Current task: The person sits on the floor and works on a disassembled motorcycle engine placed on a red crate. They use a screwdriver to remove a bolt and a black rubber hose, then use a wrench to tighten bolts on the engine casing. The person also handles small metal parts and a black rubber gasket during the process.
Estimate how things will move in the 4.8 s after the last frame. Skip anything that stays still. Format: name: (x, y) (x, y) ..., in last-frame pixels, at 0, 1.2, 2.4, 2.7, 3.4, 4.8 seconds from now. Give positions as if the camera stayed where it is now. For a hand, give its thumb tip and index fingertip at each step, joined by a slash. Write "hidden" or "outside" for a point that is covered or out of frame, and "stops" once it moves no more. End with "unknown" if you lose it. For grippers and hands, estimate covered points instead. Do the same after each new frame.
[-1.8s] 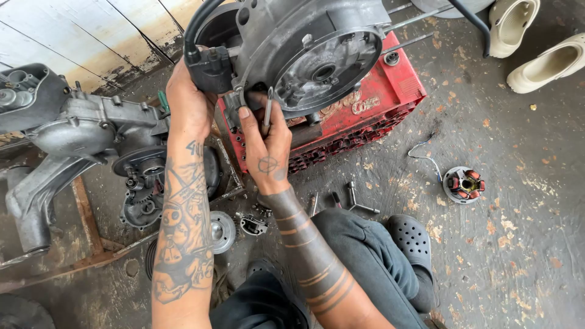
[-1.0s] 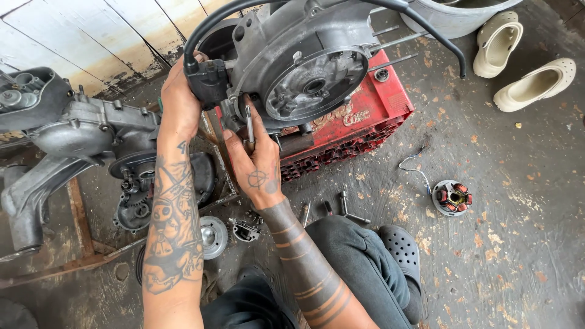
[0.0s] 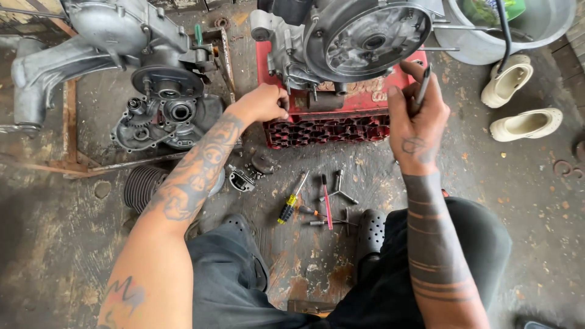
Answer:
socket screwdriver with dark handle: (421, 91) (370, 189) (311, 80) (314, 79) (310, 83) (321, 66)
black ignition coil with long rubber lead: (291, 7) (291, 7) outside (248, 6) (254, 2) outside
left hand: (284, 119)/(282, 112) (376, 133)/(375, 142) outside outside outside outside
right hand: (394, 92)/(402, 64) (374, 141)/(365, 146) (313, 98)/(315, 64) (317, 97)/(317, 63) (314, 100)/(313, 67) (314, 98)/(324, 50)

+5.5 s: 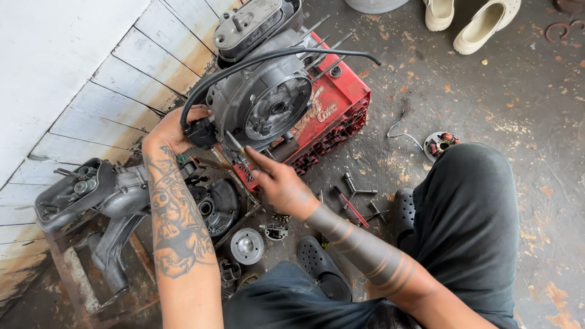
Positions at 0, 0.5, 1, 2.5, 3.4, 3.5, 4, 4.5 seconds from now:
socket screwdriver with dark handle: (251, 160) (261, 165) (261, 169) (257, 170) (258, 178) stops
right hand: (252, 171)/(248, 149) (265, 153)/(251, 164) (265, 158)/(250, 171) (253, 172)/(256, 180) (251, 165)/(254, 177) (249, 169)/(256, 179) (266, 164)/(260, 177) (256, 176)/(256, 168)

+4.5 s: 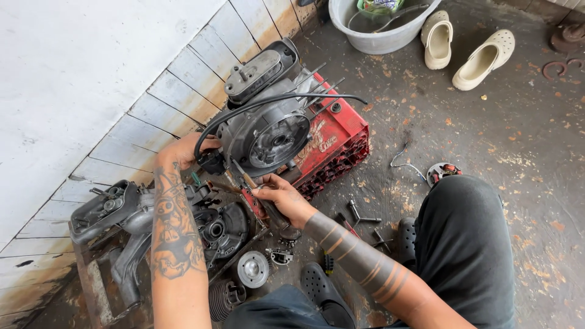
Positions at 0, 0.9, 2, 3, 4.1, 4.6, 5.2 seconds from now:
socket screwdriver with dark handle: (259, 194) (259, 189) (262, 186) (265, 188) (255, 192) (245, 229) (294, 225)
left hand: (220, 142)/(220, 143) (224, 139)/(224, 144) (228, 140)/(226, 144) (233, 137)/(228, 144) (166, 165)/(173, 159) (257, 224)/(256, 217) (267, 194)/(262, 194)
right hand: (255, 191)/(256, 184) (258, 187)/(259, 181) (259, 185)/(261, 181) (263, 183)/(263, 180) (269, 187)/(271, 191) (295, 215)/(299, 220) (331, 215)/(334, 220)

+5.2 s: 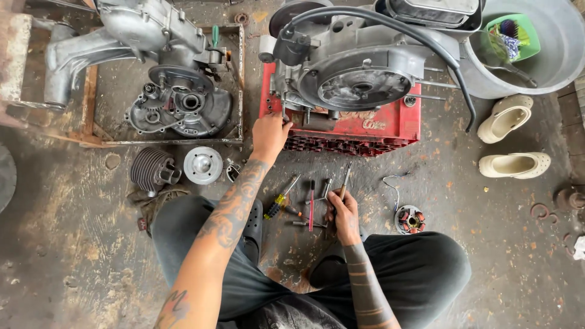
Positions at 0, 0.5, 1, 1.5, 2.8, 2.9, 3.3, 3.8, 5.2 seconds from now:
socket screwdriver with dark handle: (340, 199) (329, 206) (328, 213) stops
left hand: (288, 127)/(284, 123) (279, 139)/(275, 138) (240, 120)/(239, 111) (291, 66)/(268, 30) (310, 57)/(309, 44) (311, 58)/(309, 45) (312, 56)/(309, 44) (308, 49)/(303, 42) (307, 39)/(297, 40)
right hand: (333, 193)/(331, 198) (322, 206)/(327, 202) (329, 213)/(334, 204) (313, 143)/(310, 134) (294, 81)/(322, 62) (299, 75)/(323, 62) (312, 76)/(314, 60) (334, 71)/(318, 68) (349, 71)/(317, 58)

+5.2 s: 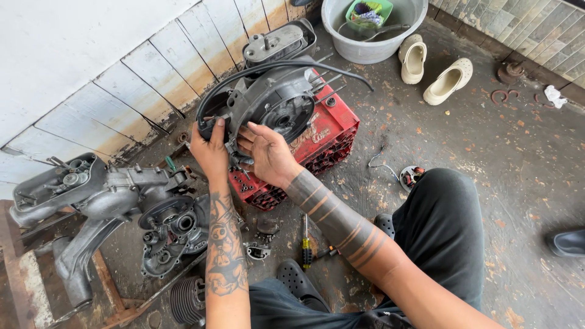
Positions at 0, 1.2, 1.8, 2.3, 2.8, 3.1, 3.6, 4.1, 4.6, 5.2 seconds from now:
black ignition coil with long rubber lead: (210, 129) (200, 120) (187, 116) (185, 147) (185, 158) (213, 167) (317, 191) (307, 224) (245, 281) (219, 289)
left hand: (218, 117)/(214, 121) (207, 108)/(201, 110) (199, 97)/(183, 98) (188, 127)/(180, 126) (189, 136)/(185, 137) (209, 151)/(209, 148) (315, 183)/(314, 178) (317, 221)/(308, 219) (253, 272)/(249, 278) (212, 286)/(218, 295)
right hand: (249, 115)/(232, 123) (254, 119)/(237, 124) (255, 122)/(240, 127) (259, 121)/(246, 125) (263, 119)/(247, 122) (318, 106)/(301, 91) (418, 84)/(406, 74) (381, 151)/(376, 151) (314, 210)/(308, 212) (224, 214)/(218, 221)

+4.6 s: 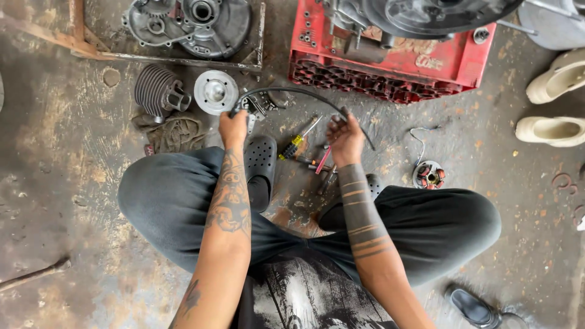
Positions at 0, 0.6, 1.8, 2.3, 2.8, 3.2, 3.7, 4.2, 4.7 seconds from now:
black ignition coil with long rubber lead: (238, 113) (205, 98) (189, 88) (199, 95) (209, 101) (217, 106) stops
left hand: (246, 112)/(237, 112) (197, 87)/(195, 100) (211, 58)/(184, 55) outside outside outside outside outside outside
right hand: (353, 114)/(345, 110) (264, 28)/(250, 30) (255, 33)/(249, 41) (356, 15)/(352, 4) outside outside outside outside outside

